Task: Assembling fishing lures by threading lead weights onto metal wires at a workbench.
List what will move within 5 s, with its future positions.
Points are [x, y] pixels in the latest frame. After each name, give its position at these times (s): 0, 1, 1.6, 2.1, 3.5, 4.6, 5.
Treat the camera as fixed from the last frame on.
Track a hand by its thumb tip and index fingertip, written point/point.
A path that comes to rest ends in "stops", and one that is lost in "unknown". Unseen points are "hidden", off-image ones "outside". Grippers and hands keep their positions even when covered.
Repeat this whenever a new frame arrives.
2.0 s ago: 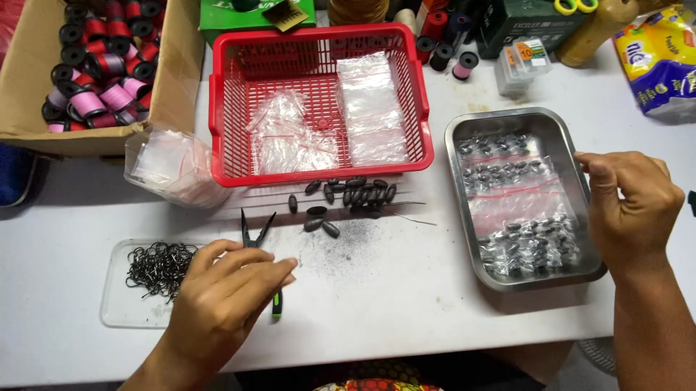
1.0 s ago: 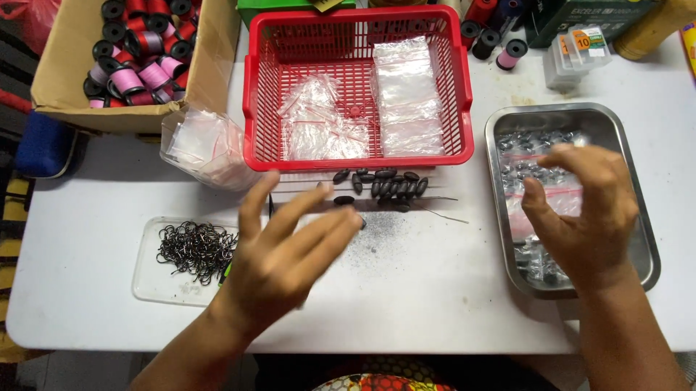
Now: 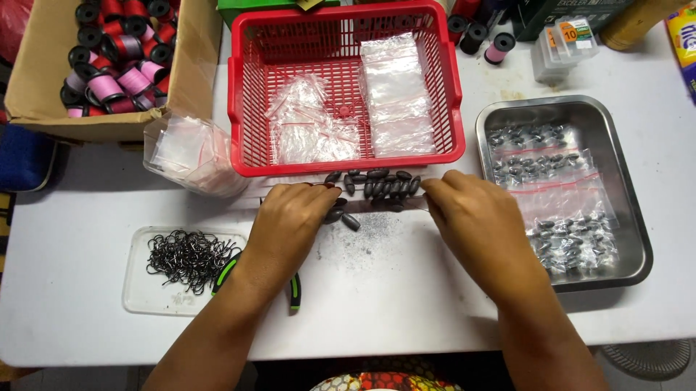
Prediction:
oval lead weight: hidden hidden hidden [376, 197] [217, 178] [317, 170] [344, 186]
thin bent metal wire: [449, 220] [449, 220] [449, 220] [449, 220] [449, 220] [441, 193] [475, 127]
left hand: [324, 207]/[337, 192] [325, 197]/[326, 199] [330, 198]/[336, 192] [363, 211]/[371, 197] [222, 187]/[228, 172] [327, 179]/[322, 166] [355, 195]/[348, 179]
right hand: [429, 197]/[428, 192] [380, 196]/[378, 204] [380, 197]/[380, 201] [376, 206]/[378, 192] [532, 194]/[522, 185] [436, 202]/[431, 191] [470, 171]/[456, 150]

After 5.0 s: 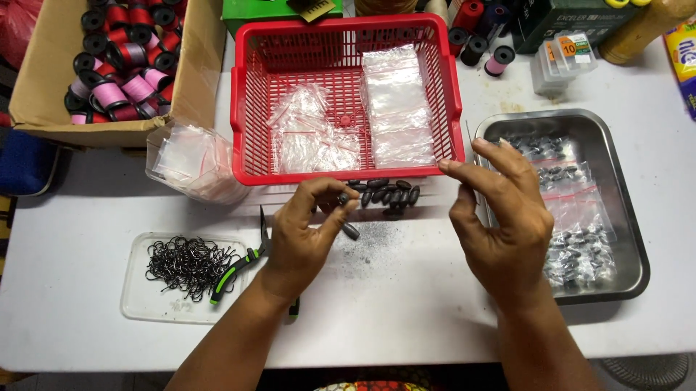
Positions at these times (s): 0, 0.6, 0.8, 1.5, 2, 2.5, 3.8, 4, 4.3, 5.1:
oval lead weight: [343, 199] [357, 200] [356, 199] [376, 202] [383, 195] [369, 200] [183, 205] [172, 209] [168, 213] [388, 211]
thin bent metal wire: [471, 147] [480, 170] [476, 179] [440, 201] [438, 193] [420, 203] [428, 198] [428, 197] [431, 198] [432, 214]
clear plastic tub of zip bags: [195, 163] [195, 163] [195, 163] [195, 163] [195, 163] [195, 163] [180, 172] [172, 174] stops
left hand: [353, 208]/[346, 192] [360, 208]/[360, 192] [360, 209]/[358, 190] [382, 206]/[383, 188] [389, 199]/[389, 184] [375, 208]/[371, 193] [186, 214]/[179, 196] [176, 217]/[170, 199] [171, 223]/[164, 206] [390, 221]/[390, 204]
right hand: [466, 187]/[453, 167] [507, 200]/[501, 164] [487, 201]/[500, 182] [449, 202]/[449, 197] [459, 193]/[442, 186] [438, 215]/[431, 205] [452, 211]/[445, 201] [449, 209]/[443, 199] [451, 209]/[445, 199] [463, 224]/[452, 212]

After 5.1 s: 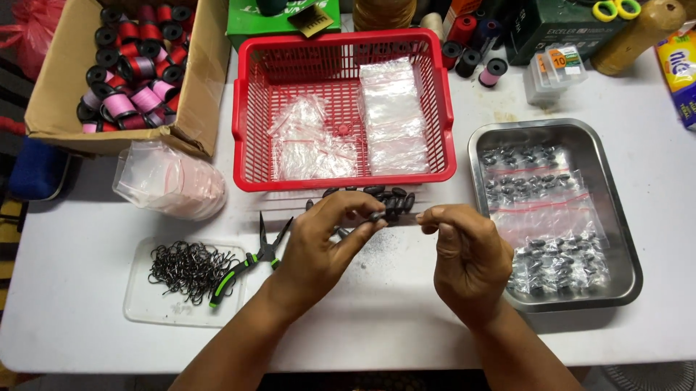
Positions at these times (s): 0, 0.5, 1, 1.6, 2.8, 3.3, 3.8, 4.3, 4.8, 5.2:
oval lead weight: [377, 215] [383, 212] [379, 211] [380, 215] [378, 215] [378, 218] [385, 222] [382, 220] [388, 225] [388, 224]
thin bent metal wire: [413, 217] [405, 218] [400, 218] [402, 219] [398, 219] [400, 218] [401, 223] stops
left hand: [380, 225]/[379, 209] [387, 219]/[385, 204] [381, 219]/[381, 205] [386, 220]/[385, 208] [384, 221]/[380, 209] [387, 223]/[380, 212] [394, 223]/[386, 213] [391, 225]/[386, 213] [399, 232]/[396, 218] [398, 230]/[397, 216]
right hand: [448, 228]/[438, 216] [435, 232]/[427, 221] [428, 230]/[420, 220] [429, 234]/[423, 222] [415, 226]/[404, 217] [417, 219]/[406, 217] [408, 223]/[402, 221] [410, 222]/[404, 220] [419, 225]/[409, 229] [413, 220]/[405, 232]

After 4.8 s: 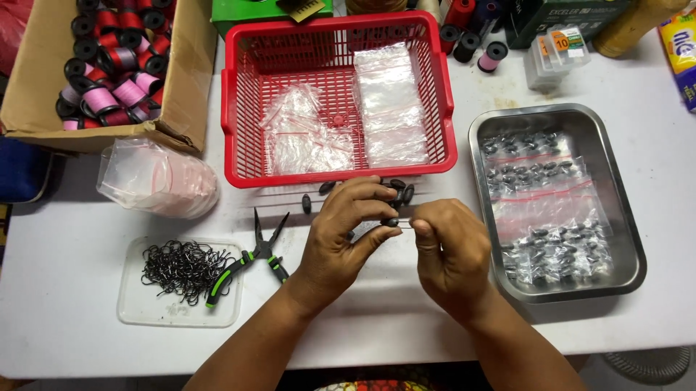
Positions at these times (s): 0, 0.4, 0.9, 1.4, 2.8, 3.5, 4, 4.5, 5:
right hand: [422, 221]/[411, 225] [415, 216]/[407, 228] [423, 214]/[411, 228] [420, 210]/[409, 224] [418, 213]/[409, 234] [403, 209]/[400, 224] [405, 213]/[401, 231] stops

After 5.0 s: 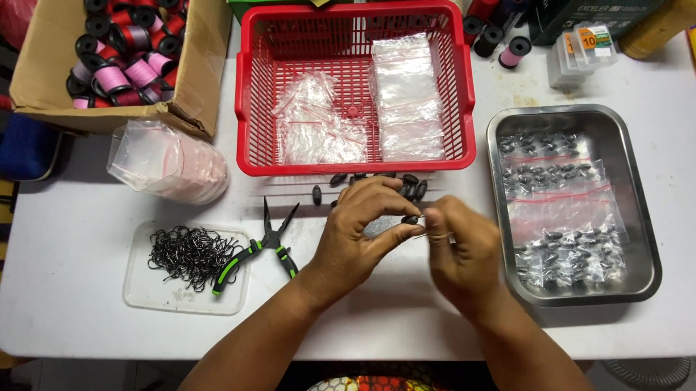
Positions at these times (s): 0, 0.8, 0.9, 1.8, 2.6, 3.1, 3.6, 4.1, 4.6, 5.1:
thin bent metal wire: [423, 220] [426, 222] [429, 223] hidden hidden [445, 220] hidden hidden hidden [442, 219]
left hand: [423, 225]/[418, 210] [424, 230]/[421, 213] [424, 230]/[421, 213] [426, 230]/[426, 213] [424, 229]/[425, 212] [425, 231]/[427, 214] [425, 232]/[431, 216] [422, 235]/[423, 217] stops
right hand: [430, 207]/[423, 233] [434, 212]/[430, 237] [438, 211]/[433, 240] [428, 212]/[430, 239] [433, 208]/[438, 241] [467, 208]/[459, 243] [439, 209]/[439, 243] [426, 217]/[432, 237] [423, 218]/[427, 236] [468, 206]/[457, 238]

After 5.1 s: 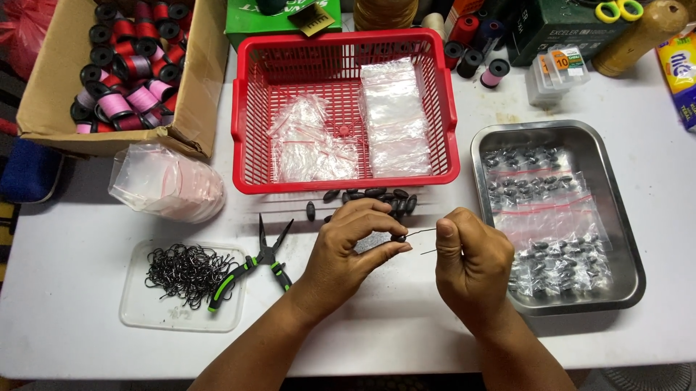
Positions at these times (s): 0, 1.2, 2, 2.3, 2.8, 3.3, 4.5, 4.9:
thin bent metal wire: [427, 231] [410, 242] [409, 245] [412, 244] [416, 241] [418, 240] [428, 232] [420, 234]
right hand: [450, 218]/[443, 249] [415, 222]/[420, 252] [412, 230]/[421, 256] [410, 232]/[418, 258] [422, 234]/[431, 262] [428, 226]/[432, 261] [468, 224]/[440, 246] [434, 222]/[421, 240]

